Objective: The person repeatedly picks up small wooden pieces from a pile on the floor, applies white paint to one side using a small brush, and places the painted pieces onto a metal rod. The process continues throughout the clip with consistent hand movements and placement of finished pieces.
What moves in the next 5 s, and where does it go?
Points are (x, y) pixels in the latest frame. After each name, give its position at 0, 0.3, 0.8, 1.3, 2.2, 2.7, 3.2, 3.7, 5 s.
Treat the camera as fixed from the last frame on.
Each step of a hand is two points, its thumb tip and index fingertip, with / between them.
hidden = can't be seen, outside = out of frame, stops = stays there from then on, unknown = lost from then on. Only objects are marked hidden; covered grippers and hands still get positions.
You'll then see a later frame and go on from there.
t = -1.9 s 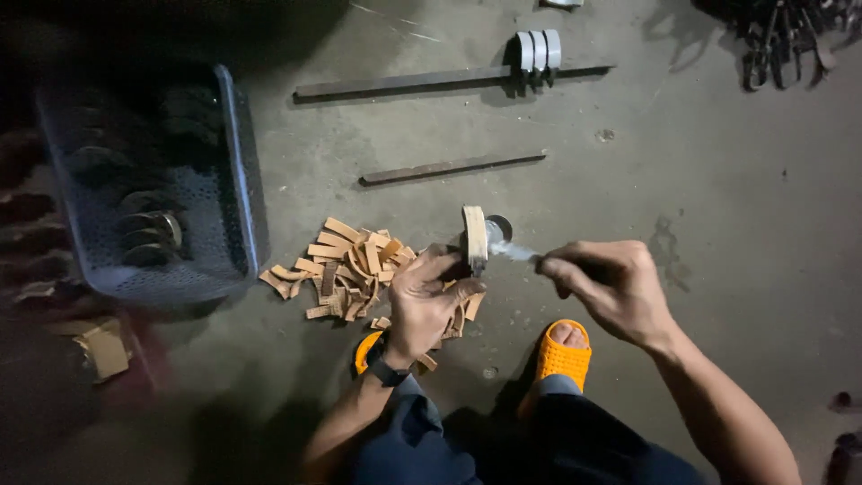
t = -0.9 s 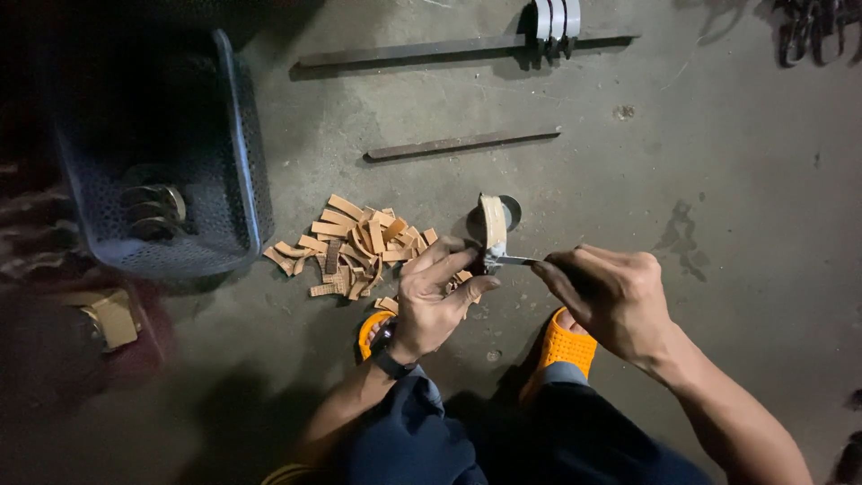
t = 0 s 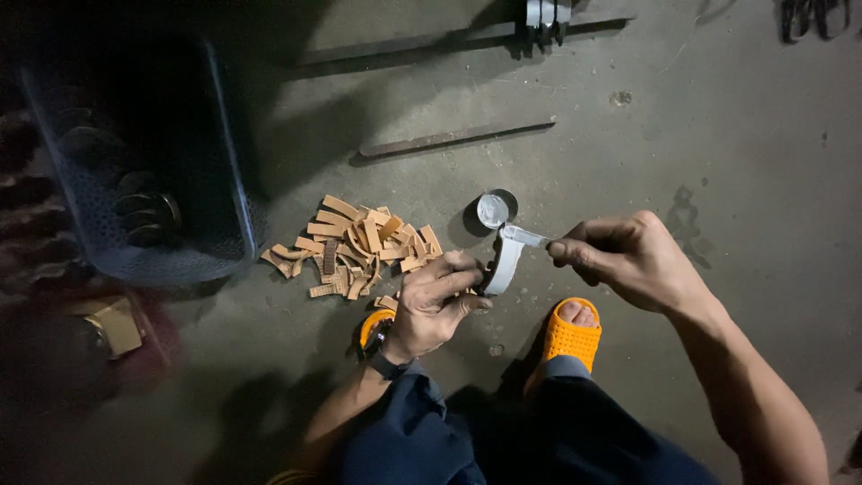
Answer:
thin metal spatula: (536, 241) (568, 221) (547, 216) (535, 257) (500, 237) (497, 236) (480, 245) (494, 237) (503, 195)
curved metal brake shoe: (502, 261) (496, 257) (474, 150) (516, 10) stops
curved tan strip: hidden hidden hidden hidden hidden (387, 226) (457, 230) (458, 236) (487, 244)
left hand: (493, 295)/(485, 285) (491, 297)/(485, 282) (483, 183)/(476, 183) (517, 46)/(508, 28) (364, 229)/(361, 223) (377, 243)/(365, 236) (456, 264)/(434, 260) (462, 269)/(442, 262) (473, 265)/(462, 256)
right hand: (552, 252)/(562, 273) (574, 232)/(568, 243) (547, 233)/(546, 240) (537, 268)/(534, 269) (505, 247)/(513, 246) (502, 244)/(498, 260) (492, 259)/(492, 273) (505, 251)/(499, 257) (506, 220)/(504, 224)

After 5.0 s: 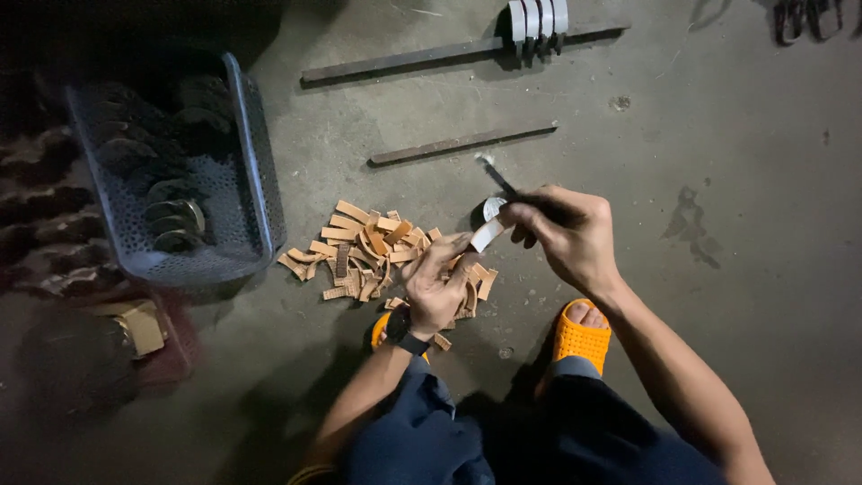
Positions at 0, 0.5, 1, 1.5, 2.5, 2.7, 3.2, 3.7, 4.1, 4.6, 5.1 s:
thin metal spatula: (504, 183) (517, 224) (504, 209) (550, 212) (485, 241) (486, 246) (455, 222) (484, 212) (476, 219) (508, 194) (486, 191)
curved tan strip: (490, 232) (464, 216) (471, 214) outside hidden hidden hidden hidden hidden hidden hidden
curved tan strip: hidden hidden hidden hidden hidden hidden (394, 208) (435, 219) (443, 225) (450, 246) (476, 233)
left hand: (477, 254)/(467, 245) (462, 247)/(443, 248) (472, 240)/(458, 245) outside (326, 210)/(337, 201) (330, 210)/(338, 209) (393, 235)/(374, 229) (437, 248)/(420, 246) (443, 253)/(430, 252) (430, 243)/(442, 224) (475, 258)/(459, 240)
right hand: (507, 207)/(505, 211) (524, 227)/(521, 239) (516, 219)/(512, 231) (557, 224)/(552, 231) (488, 252)/(496, 252) (487, 257)/(495, 257) (467, 232)/(463, 251) (498, 223)/(492, 232) (489, 230)/(485, 240) (505, 217)/(508, 217) (483, 215)/(487, 209)

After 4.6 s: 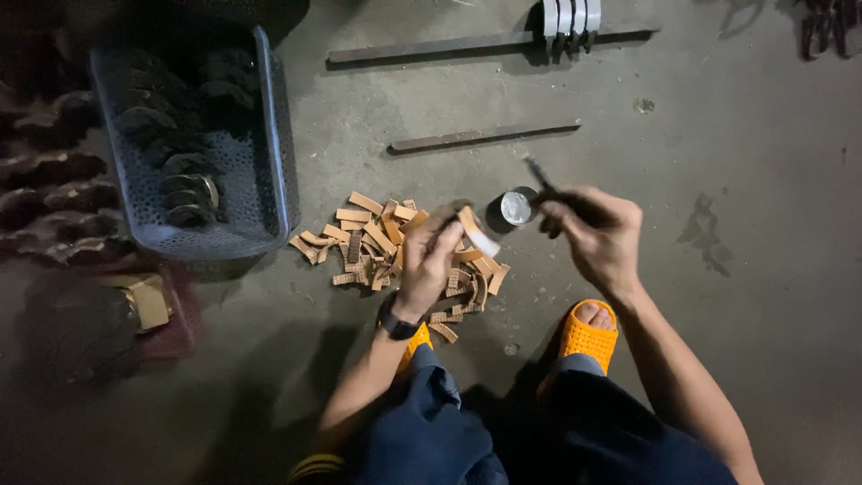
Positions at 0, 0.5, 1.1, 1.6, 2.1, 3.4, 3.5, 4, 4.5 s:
thin metal spatula: (543, 181) (519, 177) (509, 216) (512, 211) (571, 211) (547, 210) (540, 211) (537, 234) (545, 218)
curved tan strip: (477, 232) (504, 220) (479, 203) (483, 210) (453, 133) hidden hidden hidden hidden
left hand: (457, 227)/(470, 209) (498, 246)/(485, 227) (474, 230)/(457, 227) (479, 238)/(465, 238) (440, 157)/(429, 147) (512, 234)/(507, 176) (517, 224)/(514, 178) (529, 225)/(531, 192) (497, 229)/(488, 194)
right hand: (537, 204)/(541, 204) (515, 201)/(519, 196) (518, 225)/(523, 241) (523, 216)/(518, 235) (572, 221)/(573, 251) (568, 210)/(566, 213) (561, 211)/(560, 218) (544, 240)/(543, 244) (548, 232)/(554, 233)

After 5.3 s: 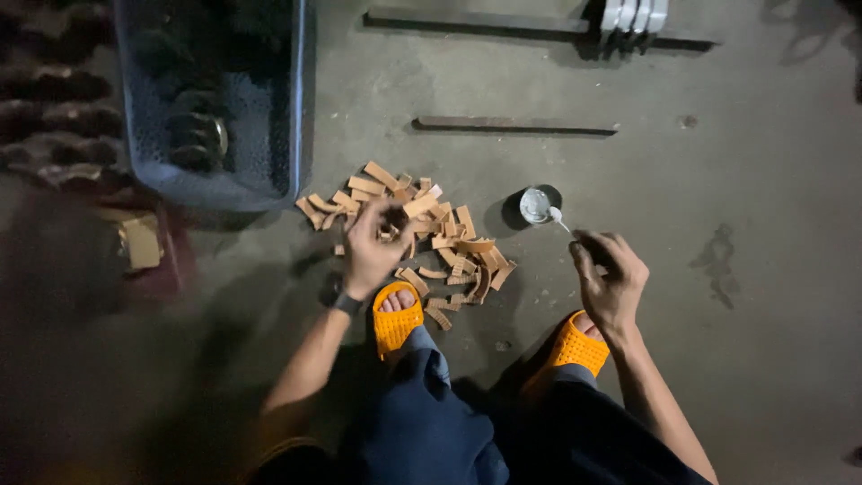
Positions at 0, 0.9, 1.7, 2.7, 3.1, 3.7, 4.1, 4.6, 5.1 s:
thin metal spatula: (568, 230) (551, 233) (545, 218) (572, 212) (559, 215) (573, 237) (580, 242) (548, 242) (546, 234)
curved tan strip: (422, 203) (529, 209) (527, 254) (527, 207) (531, 208) outside hidden hidden hidden
left hand: (415, 221)/(403, 207) (522, 242)/(506, 240) (525, 233)/(540, 214) (523, 233)/(505, 230) (526, 236)/(511, 234) outside outside (364, 158)/(379, 136) (408, 193)/(400, 185)
right hand: (574, 242)/(576, 233) (563, 248)/(558, 261) (549, 233)/(545, 218) (579, 228)/(572, 234) (572, 226)/(565, 238) (579, 253)/(574, 259) (587, 254)/(577, 264) (558, 257)/(549, 257) (555, 247)/(546, 264)

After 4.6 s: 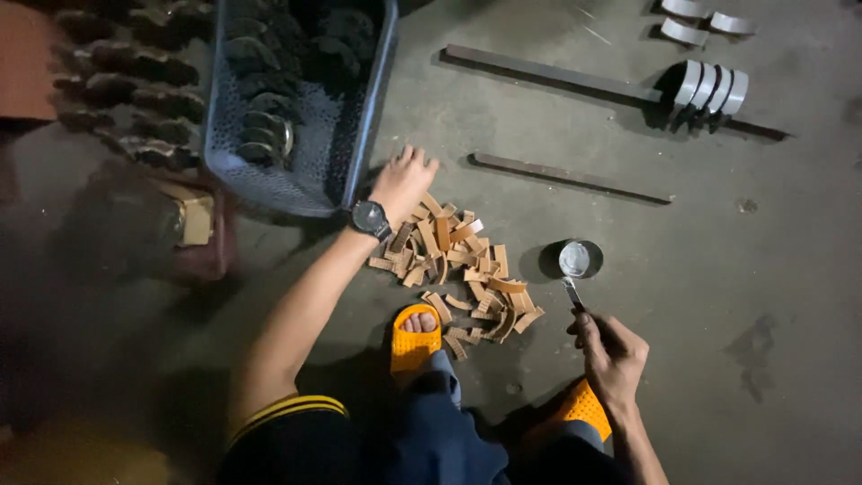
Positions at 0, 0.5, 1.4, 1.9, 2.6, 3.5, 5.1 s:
thin metal spatula: (578, 300) (579, 297) (577, 312) (627, 273) (608, 264) (572, 296) (577, 314)
curved tan strip: hidden (451, 212) (541, 274) (554, 286) (569, 307) (551, 272) hidden
left hand: (411, 179)/(430, 161) (448, 224)/(442, 216) (532, 300)/(516, 295) (539, 307)/(528, 292) (552, 318)/(552, 299) (539, 297)/(522, 291) (652, 92)/(662, 62)
right hand: (585, 318)/(576, 316) (585, 312)/(573, 325) (578, 321)/(573, 325) (637, 294)/(624, 307) (599, 292)/(599, 287) (579, 308)/(573, 316) (586, 327)/(584, 334)

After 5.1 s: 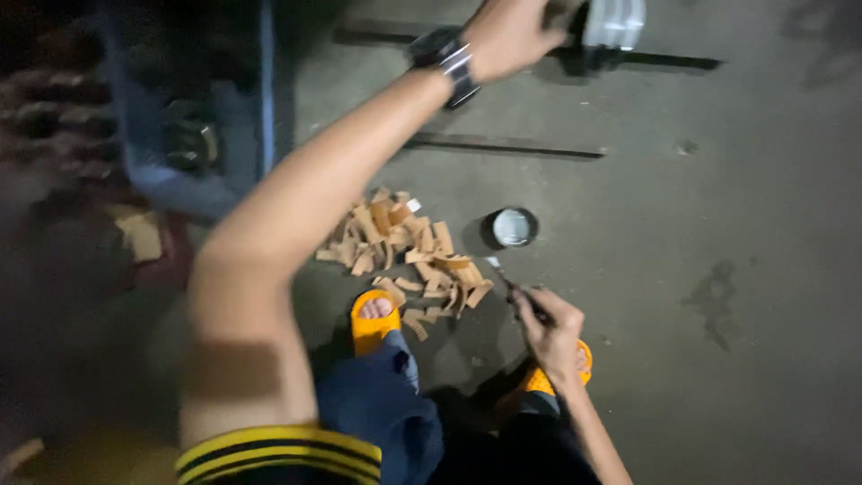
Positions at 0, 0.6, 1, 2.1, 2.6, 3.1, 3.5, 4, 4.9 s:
thin metal spatula: (508, 282) (480, 285) (479, 290) (462, 283) (473, 268) (476, 279) (477, 272) (563, 237) (516, 247)
left hand: (559, 33)/outside (351, 211)/(352, 203) (381, 213)/(369, 205) (445, 286)/(425, 279) (445, 281)/(427, 282) (448, 281)/(429, 275) (453, 279)/(433, 278) (436, 271)/(443, 246) (454, 276)/(436, 262)
right hand: (518, 294)/(516, 301) (479, 297)/(485, 292) (480, 300)/(486, 302) (468, 294)/(467, 318) (483, 286)/(481, 299) (483, 290)/(478, 307) (487, 287)/(480, 292) (557, 260)/(551, 264) (521, 267)/(511, 300)

